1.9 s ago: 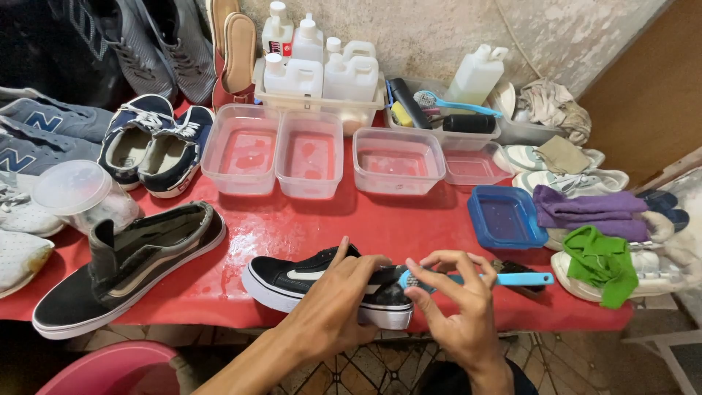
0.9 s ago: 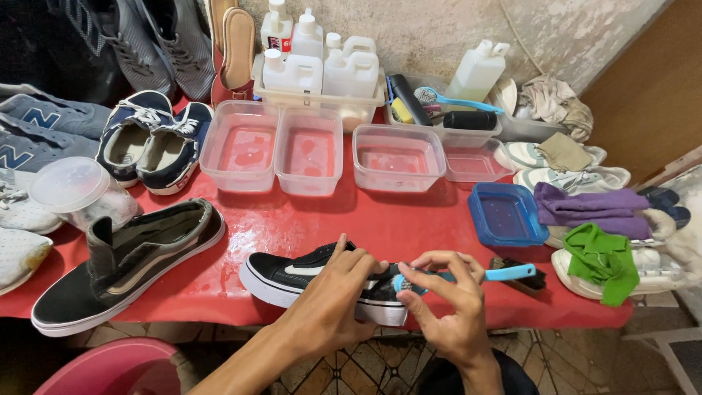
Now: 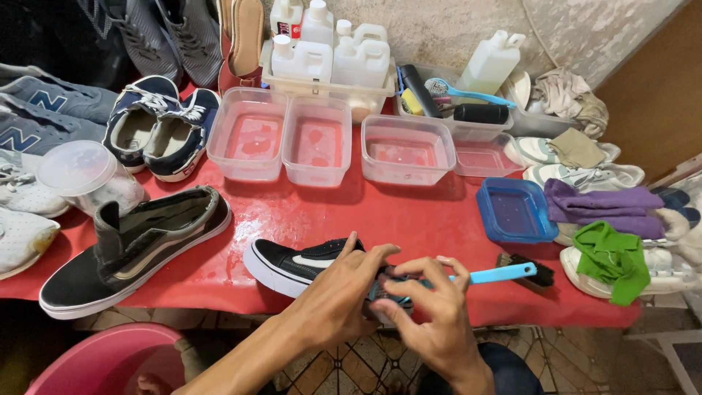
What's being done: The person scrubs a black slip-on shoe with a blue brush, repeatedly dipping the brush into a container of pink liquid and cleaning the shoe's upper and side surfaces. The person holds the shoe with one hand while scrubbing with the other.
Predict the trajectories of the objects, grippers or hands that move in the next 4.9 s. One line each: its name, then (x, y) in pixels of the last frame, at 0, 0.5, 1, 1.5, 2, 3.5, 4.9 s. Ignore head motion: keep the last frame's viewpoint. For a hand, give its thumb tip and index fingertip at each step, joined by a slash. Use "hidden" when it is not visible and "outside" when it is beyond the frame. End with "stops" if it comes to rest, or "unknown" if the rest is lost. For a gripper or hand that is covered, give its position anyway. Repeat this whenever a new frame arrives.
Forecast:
blue long-handled brush: (455, 281) (466, 282) (477, 277) (456, 284) (460, 279) (458, 284) (455, 275)
right hand: (375, 302)/(383, 291) (384, 298)/(391, 288) (402, 289)/(407, 277) (377, 303)/(384, 290) (400, 294)/(406, 277) (379, 294)/(385, 283) (409, 273)/(413, 263)

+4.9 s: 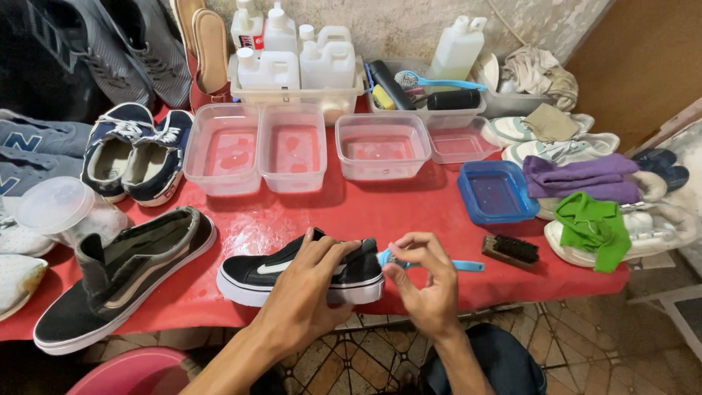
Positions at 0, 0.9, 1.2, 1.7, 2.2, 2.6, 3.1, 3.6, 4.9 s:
black sneaker with white stripe: (301, 273) (306, 274) (306, 274) (307, 271) (293, 271) (283, 276) (288, 273) (288, 269) (316, 262)
blue long-handled brush: (430, 262) (429, 269) (436, 271) (457, 266) (461, 236) (446, 236) (422, 148) (426, 133) (538, 177)
left hand: (348, 306)/(363, 246) (352, 314)/(369, 254) (354, 317)/(371, 254) (351, 313)/(367, 244) (332, 304)/(341, 234) (328, 308)/(337, 241) (324, 269)/(342, 240) (330, 264)/(343, 239) (341, 276)/(340, 221)
right hand: (385, 266)/(389, 256) (375, 281)/(376, 266) (361, 283)/(369, 271) (386, 261)/(395, 248) (468, 227)/(450, 205) (419, 208)/(424, 200) (368, 144)/(372, 132) (398, 133)/(395, 135) (501, 165)/(490, 151)

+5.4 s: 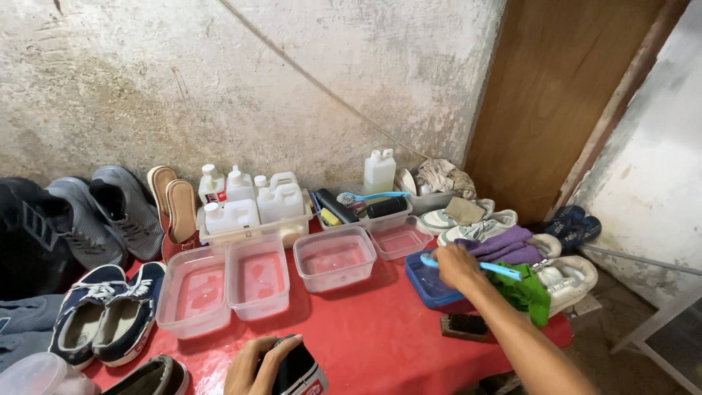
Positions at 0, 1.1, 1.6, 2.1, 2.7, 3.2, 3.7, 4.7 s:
black sneaker with white stripe: (291, 371) outside outside outside outside outside outside outside
blue long-handled brush: (471, 264) (330, 386) (344, 373) (349, 365) (350, 374) (335, 381) (318, 383) (366, 380)
left hand: (320, 377)/(300, 338) outside/(246, 394) outside/(262, 382) outside/(258, 383) outside/(271, 383) outside/(262, 382) outside/(241, 386) outside/(282, 364)
right hand: (451, 264)/(432, 259) outside/(283, 390) outside/(294, 393) (336, 391)/(300, 380) outside/(294, 393) (332, 393)/outside outside/(286, 394) outside/(302, 377)

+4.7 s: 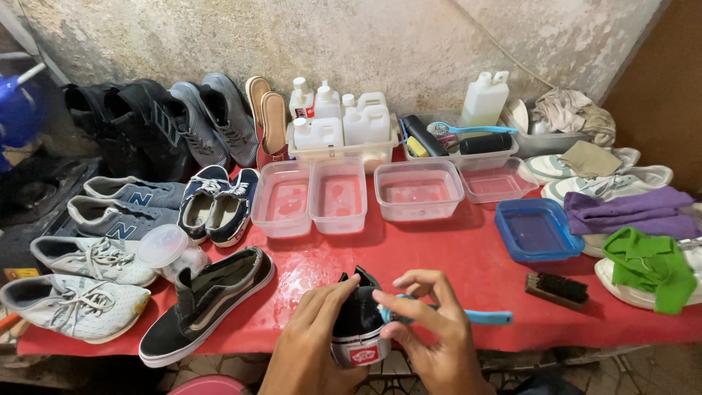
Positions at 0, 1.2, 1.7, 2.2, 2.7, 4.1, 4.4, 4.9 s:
blue long-handled brush: (444, 315) (423, 308) (439, 292) (418, 310) (433, 308) (409, 299) (423, 298) (447, 318)
left hand: (362, 362)/(357, 279) (365, 357)/(359, 276) (362, 368)/(360, 281) (357, 366)/(352, 285) (349, 374)/(352, 292) (376, 367)/(337, 289) (357, 341)/(346, 291) (377, 347)/(360, 278)
right hand: (386, 326)/(378, 295) (385, 325)/(369, 289) (396, 308)/(383, 277) (373, 344)/(353, 319) (374, 338)/(354, 315) (386, 314)/(370, 292) (387, 321)/(375, 295) (368, 358)/(356, 329)

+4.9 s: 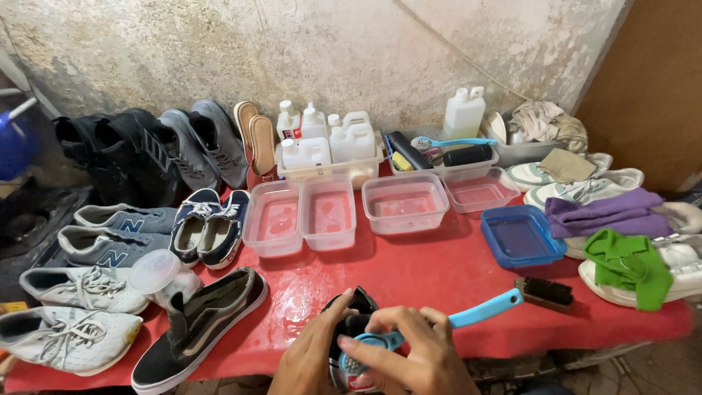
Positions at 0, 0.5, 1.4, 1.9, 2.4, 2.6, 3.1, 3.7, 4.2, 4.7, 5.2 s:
black sneaker with white stripe: (351, 335) (348, 333) (325, 348) (326, 345) (328, 345) (326, 343) (326, 342) (328, 343) (328, 343) (333, 338) (335, 344)
blue long-handled brush: (431, 327) (426, 333) (390, 314) (397, 322) (409, 309) (399, 319) (405, 315) (398, 310) (395, 312) (400, 328) (423, 313)
left hand: (367, 360)/(347, 292) (353, 370)/(344, 296) (323, 394)/(313, 325) (330, 394)/(319, 317) outside/(317, 319) outside/(319, 317) outside/(320, 317) outside/(319, 316) (330, 390)/(322, 313) (335, 387)/(327, 313) outside/(329, 311)
right hand: (357, 370)/(344, 342) (354, 365)/(339, 338) (360, 341)/(352, 316) (348, 367)/(338, 346) (360, 347)/(353, 319) (350, 371)/(344, 330) (347, 369)/(343, 327) (361, 349)/(352, 314) (358, 353)/(344, 317) (340, 381)/(329, 344) (357, 339)/(357, 304)

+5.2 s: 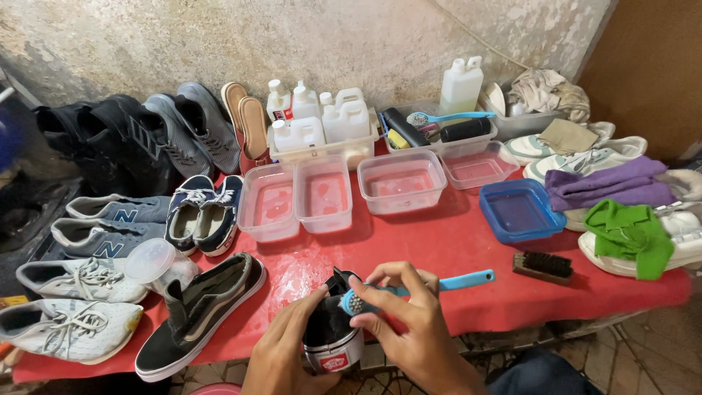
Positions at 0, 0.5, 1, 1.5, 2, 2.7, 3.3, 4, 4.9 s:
black sneaker with white stripe: (331, 324) (331, 316) (319, 326) (321, 324) (331, 311) (339, 318) (339, 314) (315, 327) (292, 327)
blue long-handled brush: (417, 289) (392, 310) (378, 298) (377, 296) (388, 306) (424, 302) (430, 291) (361, 304) (391, 298)
left hand: (331, 374)/(323, 291) (336, 366)/(323, 293) (322, 376)/(303, 305) (323, 374)/(310, 304) (339, 355)/(322, 284) (349, 368)/(333, 281) (335, 359)/(326, 269) (318, 376)/(302, 314) outside/(258, 328)
right hand: (351, 318)/(350, 282) (328, 363)/(321, 326) (347, 333)/(334, 302) (352, 328)/(339, 298) (325, 363)/(319, 329) (347, 344)/(339, 306) (355, 319)/(348, 281) (334, 335)/(318, 303) (346, 297)/(343, 275)

